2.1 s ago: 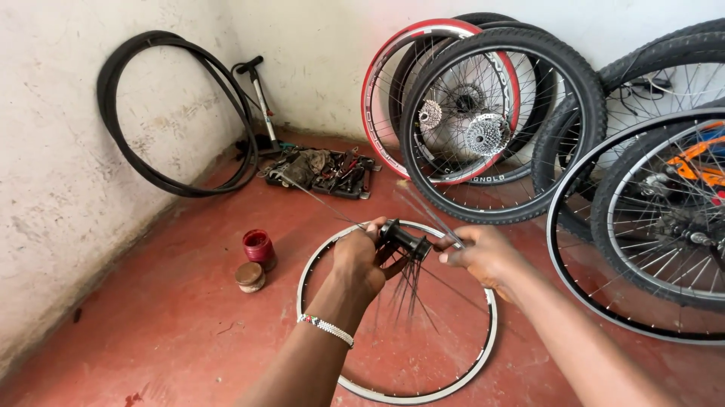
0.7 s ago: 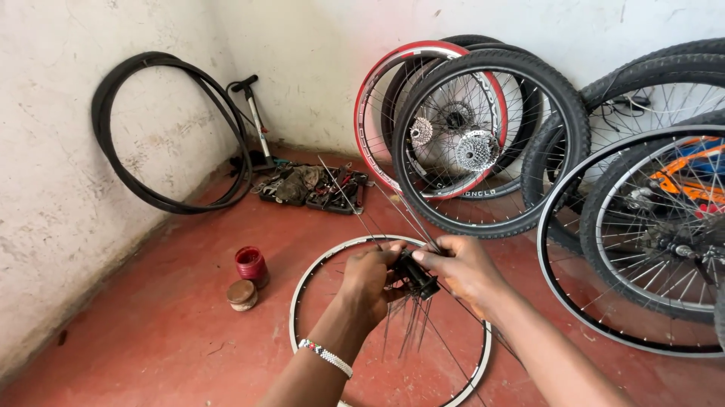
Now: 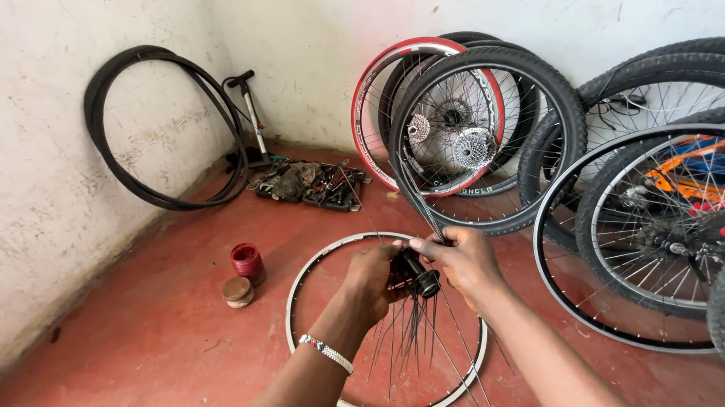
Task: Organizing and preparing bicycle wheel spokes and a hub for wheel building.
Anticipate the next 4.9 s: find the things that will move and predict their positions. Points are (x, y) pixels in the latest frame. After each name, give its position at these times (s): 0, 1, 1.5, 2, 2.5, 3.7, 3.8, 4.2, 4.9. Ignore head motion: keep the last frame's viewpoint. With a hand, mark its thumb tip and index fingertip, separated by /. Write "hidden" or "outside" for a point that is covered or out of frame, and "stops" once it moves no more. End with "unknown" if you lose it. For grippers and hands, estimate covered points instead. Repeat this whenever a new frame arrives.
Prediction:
black wheel hub with dangling spokes: (418, 272) (420, 268) (417, 262) (426, 276) (430, 261) (444, 292) (450, 299) (446, 285) (419, 262)
bundle of loose spokes: (443, 240) (433, 236) (437, 238) (427, 232) (446, 236) (431, 218) (432, 220) (463, 211) (460, 249)
left hand: (399, 242)/(401, 249) (405, 236)/(403, 237) (399, 239)/(397, 232) (421, 254)/(433, 247) (407, 235)/(408, 230) (422, 268)/(437, 258) (430, 273)/(444, 265) (417, 265)/(419, 249) (390, 248)/(396, 236)
right hand: (414, 243)/(422, 244) (409, 241)/(409, 239) (426, 250)/(426, 244) (409, 240)/(410, 234) (431, 255)/(431, 244) (418, 224)/(413, 221) (416, 220)/(409, 218) (459, 214)/(450, 227) (444, 252)/(445, 256)

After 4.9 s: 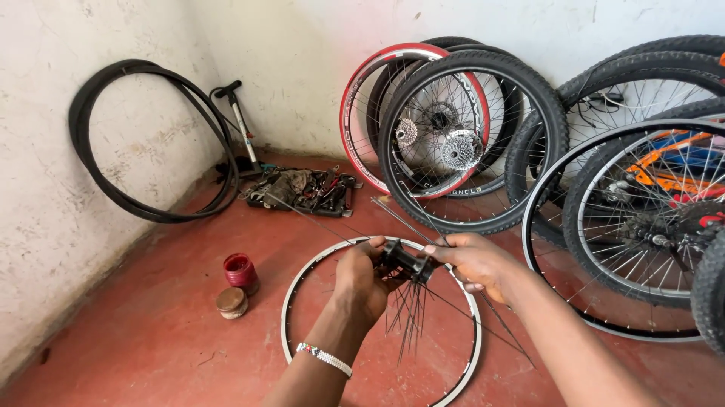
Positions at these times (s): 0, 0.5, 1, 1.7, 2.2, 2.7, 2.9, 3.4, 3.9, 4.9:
black wheel hub with dangling spokes: (407, 261) (399, 258) (404, 267) (406, 263) (385, 246) (381, 245) (382, 250) (402, 281) (414, 327) (410, 299)
bundle of loose spokes: (445, 246) (440, 248) (440, 251) (488, 263) (498, 268) (461, 235) (437, 230) (422, 243) (449, 257) (487, 233)
left hand: (377, 249)/(384, 237) (370, 245)/(378, 232) (388, 237)/(387, 241) (379, 248)/(375, 238) (356, 237)/(358, 219) (341, 218)/(354, 212) (342, 215)/(356, 212) (385, 232)/(393, 234) (417, 259)/(434, 298) (352, 242)/(409, 261)
right hand: (430, 251)/(431, 255) (427, 257)/(411, 249) (416, 253)/(420, 256) (496, 225)/(490, 227) (483, 239)/(475, 249) (448, 233)/(443, 254) (425, 224)/(431, 232) (392, 251)/(400, 249) (433, 234)/(430, 235) (515, 209)/(500, 215)

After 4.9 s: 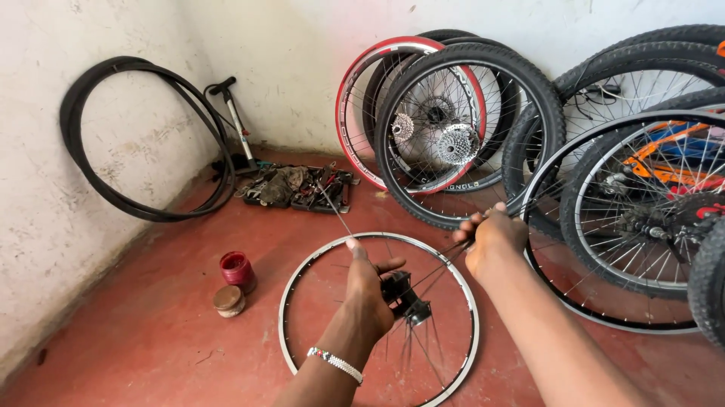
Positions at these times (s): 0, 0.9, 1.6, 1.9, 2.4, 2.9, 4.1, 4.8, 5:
black wheel hub with dangling spokes: (404, 297) (398, 277) (390, 267) (382, 260) (378, 246) (383, 250) (389, 268) (388, 259) (380, 256)
bundle of loose spokes: (481, 230) (414, 222) (436, 253) (426, 254) (438, 228) (424, 234) (435, 232) (418, 237) (420, 234)
left hand: (346, 241)/(403, 259) (325, 239)/(381, 236) (368, 231)/(374, 238) (355, 229)/(364, 235) (358, 222)/(355, 225) (374, 233)/(360, 222) (387, 238)/(377, 234) (376, 224)/(373, 229) (357, 223)/(355, 228)
right hand: (509, 206)/(493, 211) (425, 196)/(407, 198) (417, 258)/(420, 257) (407, 272)/(406, 258) (416, 249)/(418, 237) (405, 238)/(404, 245) (424, 239)/(418, 234) (396, 252)/(394, 235) (394, 252)/(395, 236)

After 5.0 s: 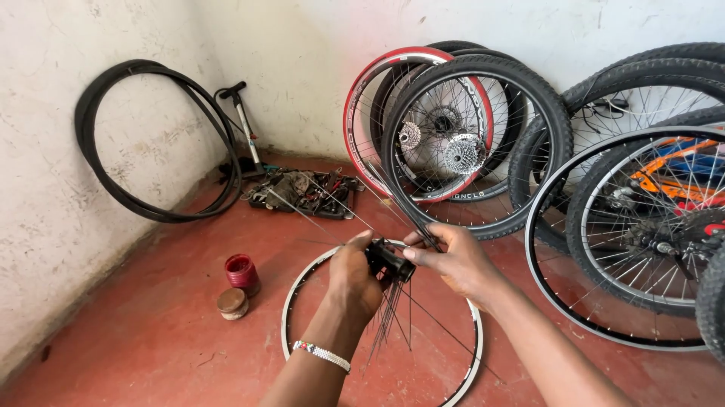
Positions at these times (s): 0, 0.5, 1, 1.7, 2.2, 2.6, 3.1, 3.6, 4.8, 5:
black wheel hub with dangling spokes: (390, 260) (372, 247) (376, 245) (403, 250) (376, 256) (389, 263) (391, 265) (382, 253) (388, 263) (381, 272)
bundle of loose spokes: (431, 240) (440, 239) (500, 253) (479, 270) (508, 268) (434, 273) (445, 281) (469, 283) (423, 243) (412, 248)
left hand: (367, 227)/(365, 232) (341, 210)/(344, 230) (314, 209)/(345, 223) (372, 218)/(380, 232) (355, 223)/(353, 224) (362, 237)/(359, 230) (365, 233)/(353, 233) (342, 228)/(335, 230) (363, 227)/(365, 230) (358, 230)/(362, 241)
right hand: (405, 257)/(406, 241) (431, 249)/(431, 249) (489, 233)/(489, 238) (501, 238)/(479, 240) (540, 248)/(524, 246) (415, 237)/(416, 264) (423, 245)/(434, 251) (474, 239)/(469, 247) (409, 257)/(398, 247) (392, 261)/(389, 262)

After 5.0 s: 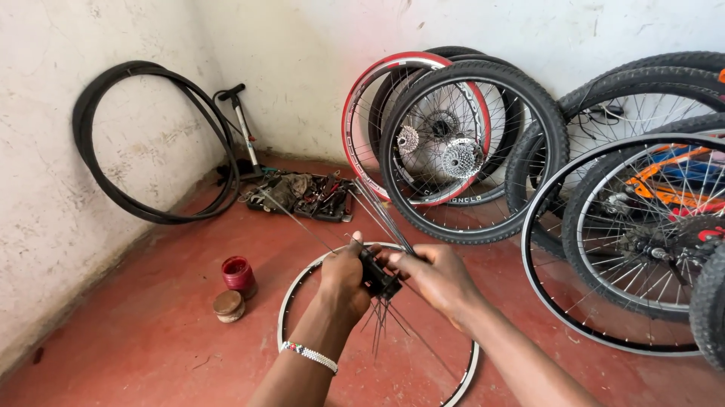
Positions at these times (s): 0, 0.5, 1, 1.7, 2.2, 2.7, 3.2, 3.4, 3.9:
black wheel hub with dangling spokes: (378, 275) (387, 287) (400, 312) (400, 303) (416, 304) (426, 311) (413, 303) (404, 300) (400, 297)
bundle of loose spokes: (409, 251) (415, 251) (472, 258) (451, 280) (457, 261) (460, 238) (466, 268) (450, 282) (453, 281)
left hand: (355, 233)/(360, 244) (372, 235)/(390, 253) (413, 254)/(430, 288) (412, 252)/(415, 276) (424, 256)/(428, 278) (443, 277)/(445, 289) (413, 256)/(416, 276) (408, 259)/(398, 269) (395, 250)/(413, 266)
right hand: (389, 264)/(386, 265) (386, 255)/(391, 262) (451, 233)/(451, 245) (424, 242)/(428, 254) (442, 236)/(438, 249) (451, 233)/(455, 245) (452, 253)/(449, 272) (430, 268)/(435, 289) (427, 256)/(429, 267)

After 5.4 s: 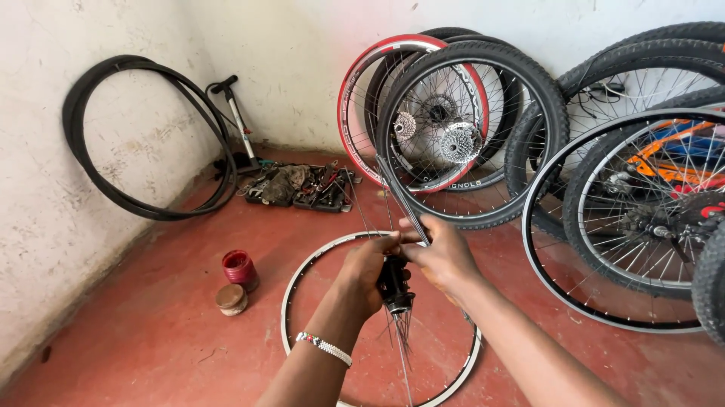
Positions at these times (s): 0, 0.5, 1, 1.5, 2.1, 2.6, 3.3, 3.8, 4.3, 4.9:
black wheel hub with dangling spokes: (393, 285) (382, 265) (389, 250) (390, 252) (359, 244) (365, 240) (369, 238) (392, 239) (400, 237) (393, 236)
bundle of loose spokes: (425, 239) (417, 241) (423, 229) (422, 237) (470, 244) (466, 253) (414, 251) (436, 241) (444, 239) (429, 228)
left hand: (398, 232)/(397, 251) (363, 230)/(367, 239) (358, 223)/(358, 225) (359, 227)/(355, 226) (322, 216)/(328, 223) (317, 210)/(334, 223) (342, 228)/(350, 217) (360, 234)/(364, 240) (352, 236)/(354, 240) (375, 222)/(369, 238)
right hand: (390, 251)/(393, 226) (390, 257)/(401, 256) (406, 238)/(409, 240) (413, 246)/(425, 254) (473, 203)/(454, 226) (504, 213)/(481, 216) (381, 224)/(393, 245) (404, 231)/(419, 242) (411, 231)/(423, 242) (417, 224)/(412, 234)

